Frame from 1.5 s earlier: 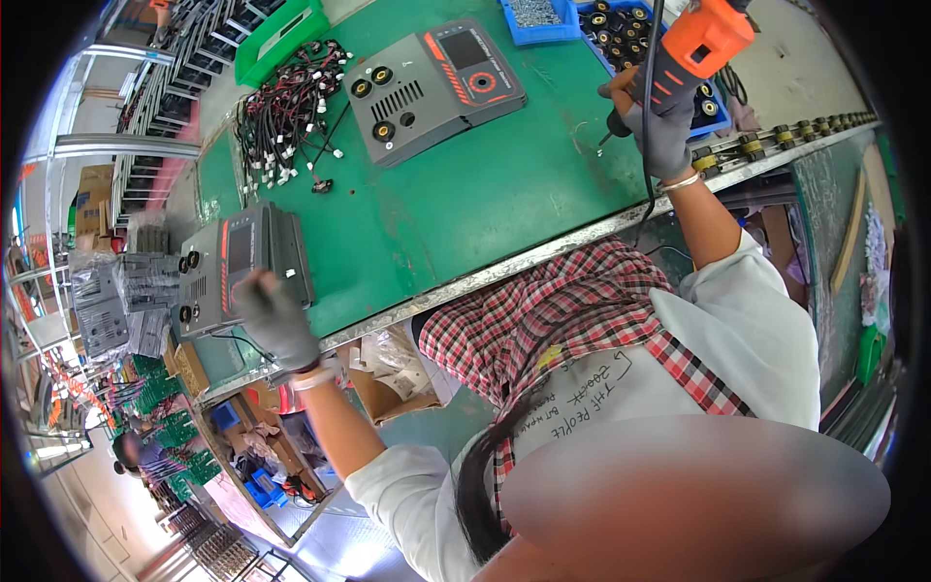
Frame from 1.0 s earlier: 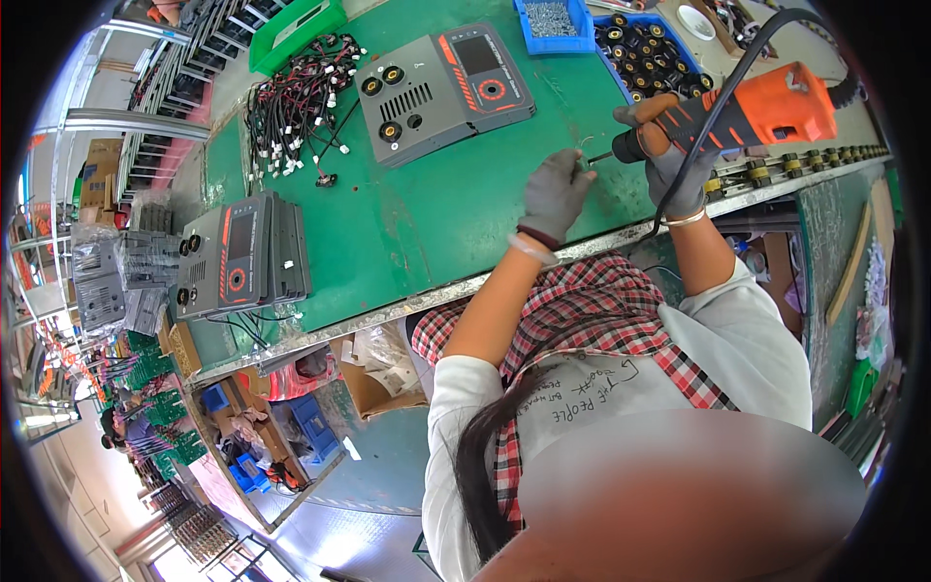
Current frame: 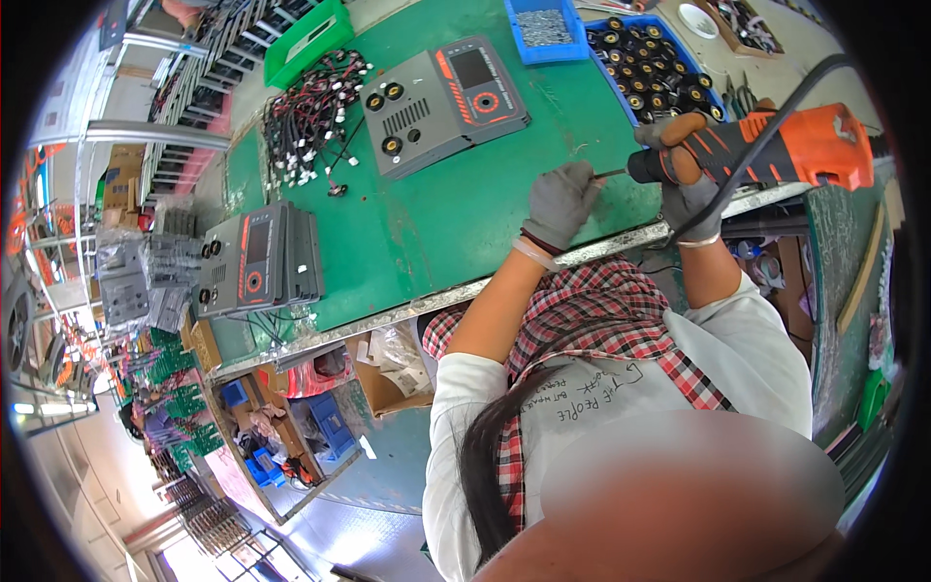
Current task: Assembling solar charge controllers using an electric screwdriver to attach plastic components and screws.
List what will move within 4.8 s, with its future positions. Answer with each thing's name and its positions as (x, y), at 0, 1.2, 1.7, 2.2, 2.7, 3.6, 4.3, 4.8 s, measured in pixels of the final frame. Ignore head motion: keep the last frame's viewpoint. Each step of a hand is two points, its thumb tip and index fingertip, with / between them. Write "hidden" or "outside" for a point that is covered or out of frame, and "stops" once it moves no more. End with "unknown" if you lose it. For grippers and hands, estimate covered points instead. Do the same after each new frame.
orange and black electric screwdriver: (759, 151) (730, 139) (758, 154) (763, 166) (748, 145) (722, 154) (456, 149) (460, 175)
gray plastic controller panel with orange markings: (442, 105) (438, 98) (424, 100) (488, 260) (475, 264) (475, 264) (487, 258) (484, 282)
round metal connector with wire lead: (337, 189) (337, 189) (337, 189) (337, 189) (336, 241) (343, 375) (479, 306) (468, 304)
left hand: (600, 182)/(586, 177) (426, 145)/(385, 126) (417, 182)/(382, 149) (455, 312)/(438, 276) (352, 194)/(348, 176) (351, 392)/(353, 368) (474, 308)/(479, 291) (459, 319)/(461, 291)
right hand: (673, 156)/(672, 138) (665, 169)/(659, 148) (723, 179)/(708, 121) (766, 200)/(746, 75) (744, 173)/(741, 72) (715, 186)/(707, 75) (463, 173)/(455, 174) (467, 193)/(451, 180)

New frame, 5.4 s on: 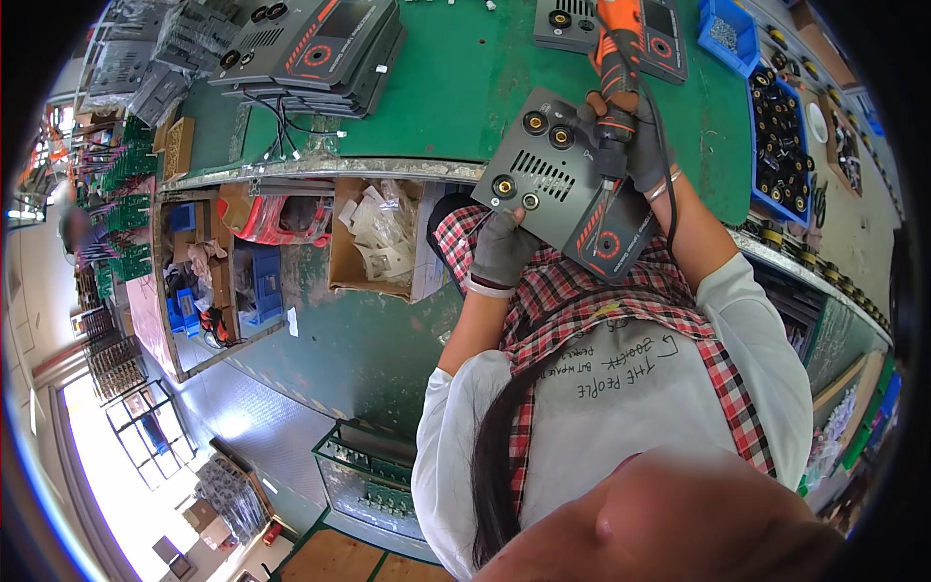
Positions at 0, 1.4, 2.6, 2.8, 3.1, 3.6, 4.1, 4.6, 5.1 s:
orange and black electric screwdriver: (618, 76) (562, 79) (823, 164) (818, 201) (811, 205) (794, 195) (827, 210) (790, 190) (793, 186)
gray plastic controller panel with orange markings: (567, 186) (569, 202) (573, 162) stops
left hand: (519, 211)/(532, 183) (532, 207)/(536, 179) (594, 185)/(583, 181) (621, 184)/(603, 182) (604, 194)/(602, 190) (578, 192)/(583, 186) (575, 188)/(583, 190) (562, 174)/(572, 181) (559, 176)/(570, 190)
right hand: (617, 93)/(594, 80) (508, 149)/(515, 127) (757, 139)/(754, 129) (763, 199)/(751, 169) (768, 221)/(753, 183) (748, 210)/(734, 180) (731, 218)/(719, 184) (702, 205)/(692, 170) (693, 202)/(679, 146)

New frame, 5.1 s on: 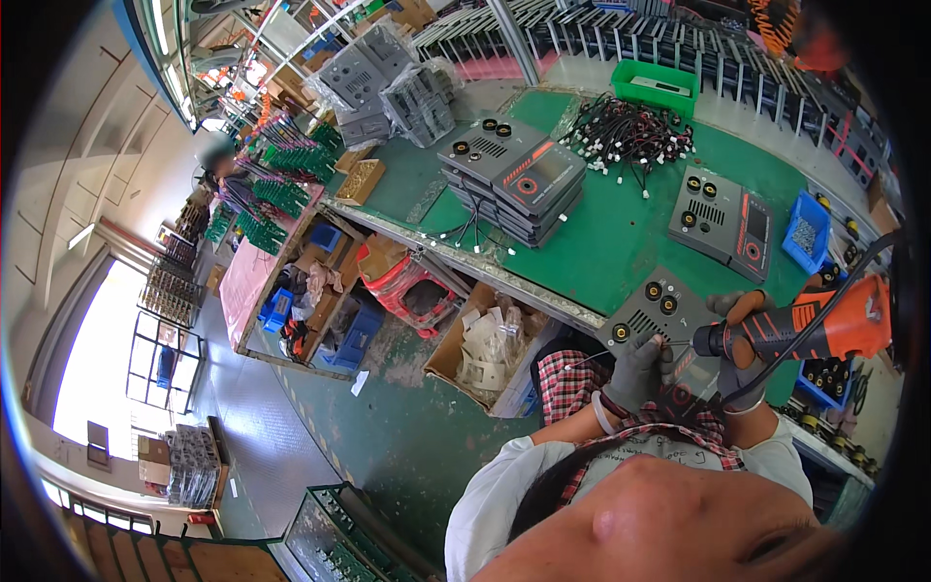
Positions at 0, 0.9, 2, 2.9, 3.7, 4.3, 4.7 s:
orange and black electric screwdriver: (800, 329) (719, 268) (680, 266) (817, 349) (813, 352) (811, 349) (815, 345)
gray plastic controller panel with orange markings: (663, 327) (656, 361) (655, 352) (515, 158) stops
left hand: (658, 334)/(662, 347) (619, 362)/(633, 356) (629, 366)/(636, 355) (469, 152)/(462, 151) (586, 133)/(579, 120) (790, 239)/(789, 236) (790, 232)/(790, 227)
right hand: (734, 338)/(736, 311) (642, 322)/(650, 305) (624, 326)/(629, 308) (802, 345)/(793, 342) (803, 360)/(788, 352) (792, 352)/(794, 348) (796, 349)/(797, 349)

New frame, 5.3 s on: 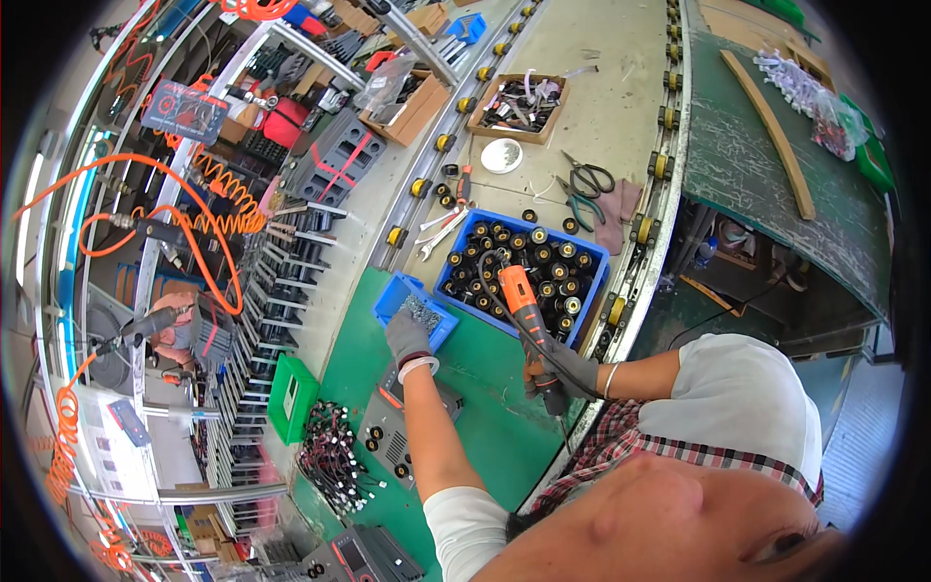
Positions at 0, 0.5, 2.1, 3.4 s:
orange and black electric screwdriver: (531, 327) (537, 332) (572, 350) (539, 376)
gray plastic controller panel with orange markings: (396, 425) (396, 425) (396, 425) (414, 411)
left hand: (411, 318)/(411, 317) (418, 306)/(419, 305) (506, 421)/(522, 421) (436, 455)/(406, 448)
right hand: (528, 367)/(528, 350) (541, 356)/(539, 365) (554, 402)/(532, 372) (526, 428)/(521, 400)

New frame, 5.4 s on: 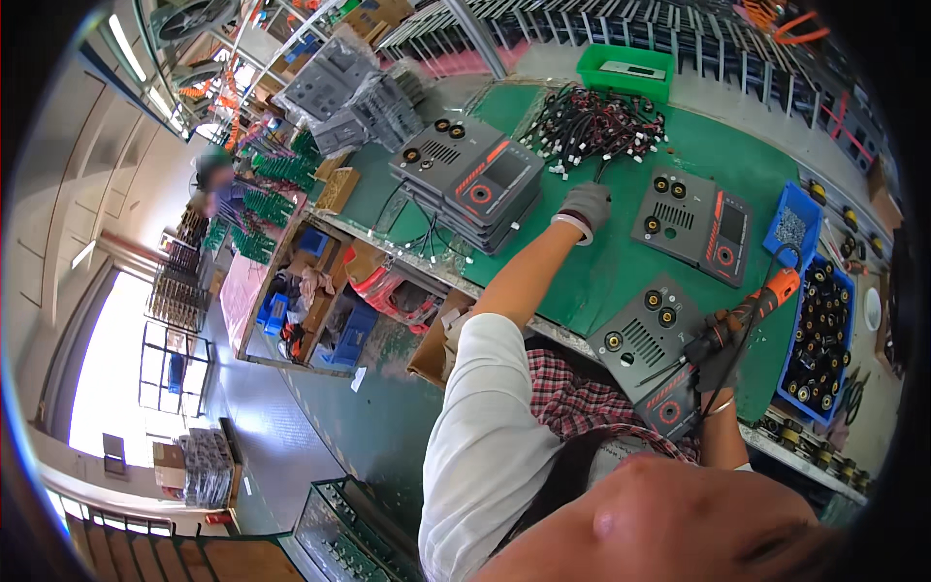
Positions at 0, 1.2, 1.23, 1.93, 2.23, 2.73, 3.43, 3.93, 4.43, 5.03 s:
orange and black electric screwdriver: (745, 314) (740, 295) (744, 294) (699, 291) (697, 299) (696, 301) (717, 308) (681, 302) (706, 318) (832, 289)
gray plastic controller panel with orange markings: (655, 356) (658, 350) (658, 352) (640, 369) (636, 372) (633, 372) (630, 372) (627, 384) (627, 378) (638, 366)
round metal connector with wire lead: (599, 182) (519, 357) (525, 362) (585, 375) (608, 380) (607, 380) (610, 379) stops
left hand: (602, 201)/(600, 197) (515, 358)/(529, 348) (521, 368)/(533, 359) (600, 385)/(614, 374) (583, 388)/(609, 375) (593, 386)/(618, 369) (602, 386)/(621, 368) (607, 395)/(620, 387) (606, 393)/(619, 382) (553, 360)/(562, 364)
right hand: (735, 320)/(723, 314) (728, 302)/(717, 301) (730, 299)/(720, 298) (689, 305)/(680, 303) (688, 312)/(679, 309) (688, 312)/(677, 308) (652, 336)/(656, 322) (610, 347)/(617, 328) (625, 350)/(631, 338) (789, 281)/(805, 278)

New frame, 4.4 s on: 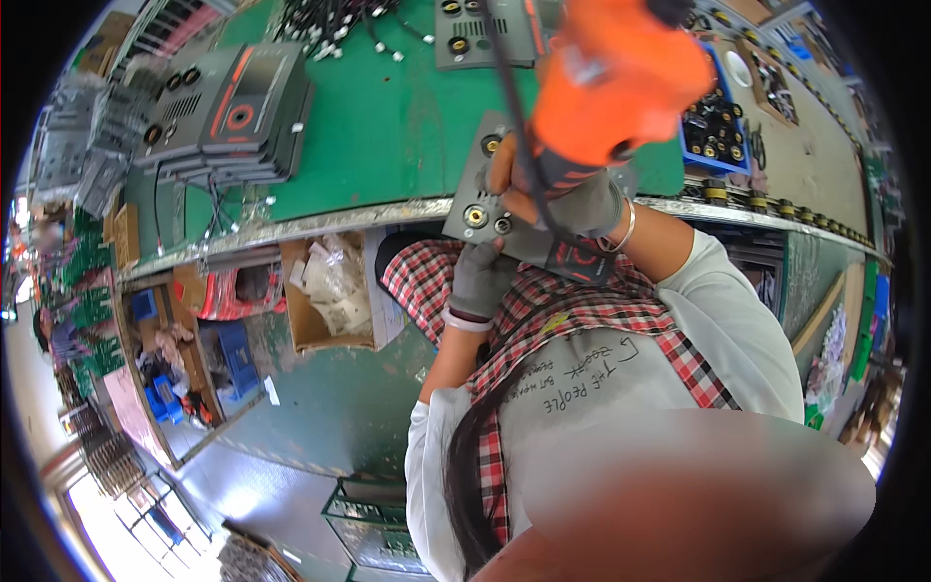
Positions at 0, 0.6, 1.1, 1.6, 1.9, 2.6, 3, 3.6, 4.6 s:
orange and black electric screwdriver: (599, 102) (721, 50) (742, 142) (719, 148) (684, 132) (625, 130) (599, 123) (624, 104) (716, 111)
gray plastic controller panel with orange markings: (527, 215) (540, 192) (540, 192) (540, 192) (540, 192) (520, 193) (521, 197) (529, 187) (224, 91)
round metal connector with wire lead: (503, 224) (505, 220) (505, 220) (505, 220) (505, 220) (507, 212) (509, 214) (513, 204) (177, 117)
left hand: (506, 245)/(511, 226) (427, 243)/(440, 243) (531, 183)/(519, 170) (497, 207)/(505, 207) (489, 235)/(499, 237) (495, 241)/(510, 222) (501, 245)/(510, 218) (508, 229)/(507, 203) (180, 117)/(170, 143)
right hand: (513, 182)/(513, 164) (664, 50)/(683, 43) (701, 152)/(676, 119) (670, 189)/(634, 144) (620, 187)/(594, 161) (499, 209)/(502, 196) (493, 213)/(491, 202) (527, 179)/(530, 158) (679, 127)/(653, 113)

